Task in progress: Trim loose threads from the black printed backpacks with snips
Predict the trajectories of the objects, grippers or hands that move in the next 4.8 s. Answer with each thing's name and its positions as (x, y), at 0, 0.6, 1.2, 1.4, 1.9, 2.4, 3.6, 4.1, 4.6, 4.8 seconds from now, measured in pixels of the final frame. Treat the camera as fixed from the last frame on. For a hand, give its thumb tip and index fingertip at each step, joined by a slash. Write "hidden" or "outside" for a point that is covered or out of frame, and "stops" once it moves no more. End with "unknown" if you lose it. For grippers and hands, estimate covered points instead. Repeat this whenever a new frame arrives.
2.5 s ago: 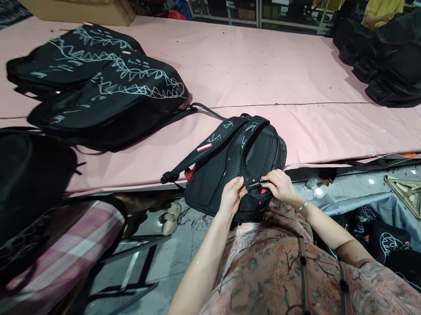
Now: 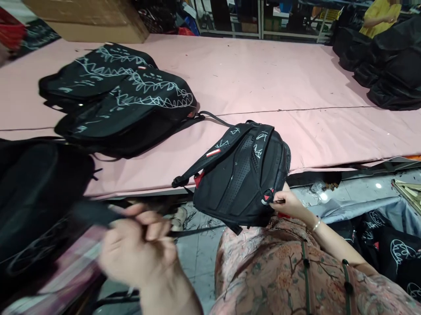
thread snips with red ribbon: (278, 201) (261, 198) (261, 197) (260, 198) (271, 184) (271, 184) (262, 196) (282, 192) (269, 199) (267, 202)
right hand: (271, 203)/(279, 207) (260, 202)/(260, 198) (261, 200)/(262, 196) (261, 199)/(261, 198) (271, 187)/(266, 190) (262, 186)/(264, 184) (266, 199)/(262, 197) (276, 193)/(274, 189) (268, 200)/(264, 198) (264, 199)/(263, 202)

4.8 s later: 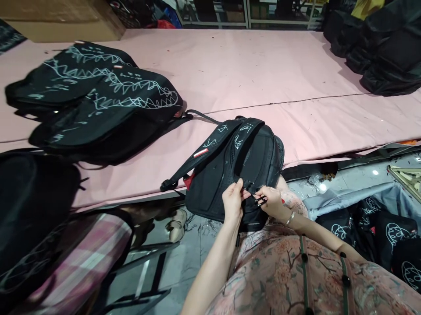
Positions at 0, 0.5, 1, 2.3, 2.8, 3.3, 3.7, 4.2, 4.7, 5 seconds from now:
black printed backpack: (235, 170) (235, 169) (235, 169) (232, 173) (229, 176) (237, 139) (232, 132) (236, 130) stops
thread snips with red ribbon: (260, 199) (260, 196) (263, 184) (279, 172) (276, 145) (287, 139) (260, 162) (273, 157) (252, 155) (250, 154)
left hand: (244, 180)/(240, 190) (246, 178)/(244, 185) (242, 176)/(244, 191) (233, 191)/(228, 188) (210, 208)/(213, 205) (204, 177)/(197, 170) (235, 152)/(232, 149) (236, 145)/(235, 149) (235, 146)/(229, 150) (236, 147)/(230, 151)
right hand: (257, 196)/(256, 198) (259, 197)/(256, 188) (256, 188)/(259, 191) (275, 173)/(273, 179) (266, 148)/(269, 147) (267, 137)/(276, 120) (253, 158)/(251, 143) (264, 156)/(262, 156) (257, 157)/(254, 170) (254, 154)/(251, 168)

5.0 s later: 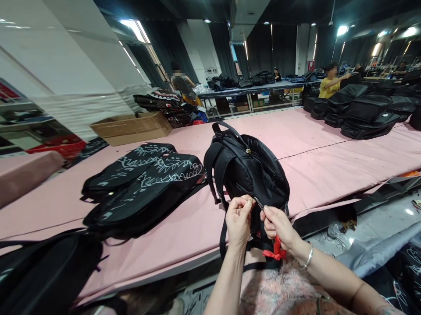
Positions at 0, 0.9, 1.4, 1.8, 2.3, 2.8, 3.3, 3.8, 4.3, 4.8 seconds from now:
thread snips with red ribbon: (262, 207) (263, 209) (262, 208) (275, 194) (266, 181) (255, 163) (251, 157) (255, 155) (258, 153) (263, 156)
left hand: (251, 203)/(247, 207) (252, 204)/(248, 208) (252, 205)/(248, 209) (230, 190)/(225, 180) (235, 150)/(232, 152) (225, 150)/(224, 158) (234, 149)/(231, 154) (231, 150)/(229, 156) (236, 160)/(231, 148) (223, 173)/(223, 155)
right hand: (265, 207)/(264, 219) (266, 207)/(265, 220) (265, 209)/(264, 220) (276, 193)/(269, 196) (262, 184)/(262, 179) (247, 163)/(249, 163) (245, 158)/(249, 156) (243, 157)/(246, 155) (261, 151)/(259, 155) (256, 158)/(265, 163)

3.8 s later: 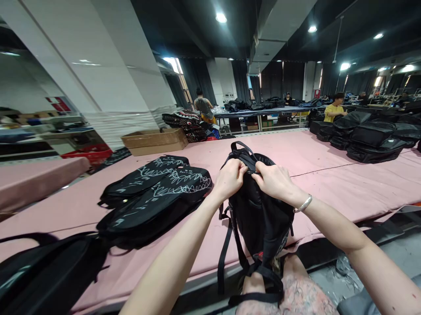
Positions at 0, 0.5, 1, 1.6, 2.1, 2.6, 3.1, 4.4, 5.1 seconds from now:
thread snips with red ribbon: (265, 173) (268, 171) (272, 174) (280, 175) (275, 183) (270, 188) (256, 206) (253, 205) (252, 204)
left hand: (245, 168)/(243, 172) (248, 176)/(244, 165) (236, 187)/(237, 171) (235, 191)/(237, 178) (239, 188)/(240, 191) (239, 191)/(237, 197) (232, 191)/(232, 198) stops
right hand: (255, 174)/(257, 172) (271, 169)/(269, 173) (266, 175)/(273, 181) (271, 178)/(275, 183) (267, 183)/(272, 191) (263, 189)/(266, 195) (253, 211)/(254, 207) (250, 209)/(253, 206) (252, 207)/(253, 207)

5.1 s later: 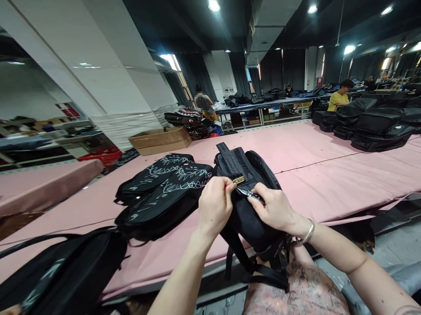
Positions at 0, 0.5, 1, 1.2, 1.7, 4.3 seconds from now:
black printed backpack: (252, 204) (248, 205) (236, 212) (241, 215) (243, 209) (262, 225)
thread snips with red ribbon: (252, 195) (276, 171) (283, 175) (285, 176) (265, 210) (307, 222)
left hand: (230, 185)/(230, 192) (233, 194)/(213, 176) (197, 182)/(202, 173) (233, 199)/(229, 178) (223, 190)/(233, 174) (262, 272)/(266, 283)
right hand: (252, 199)/(253, 198) (270, 173)/(274, 174) unknown

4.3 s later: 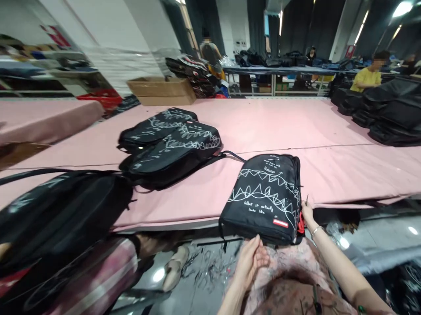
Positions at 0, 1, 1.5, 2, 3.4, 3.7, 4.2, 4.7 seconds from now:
black printed backpack: (263, 197) (267, 189) (264, 190) (268, 190) (269, 187) (268, 187) (266, 194) (270, 195)
thread snips with red ribbon: (307, 202) (304, 219) (303, 228) hidden (292, 249) (292, 253) (301, 267) (300, 272)
left hand: (259, 237)/(262, 246) (256, 225)/(264, 235) (258, 219)/(268, 236) (264, 221)/(269, 237) (282, 242)/(281, 222) (281, 247)/(279, 227) (286, 257)/(282, 239) (286, 248)/(278, 252)

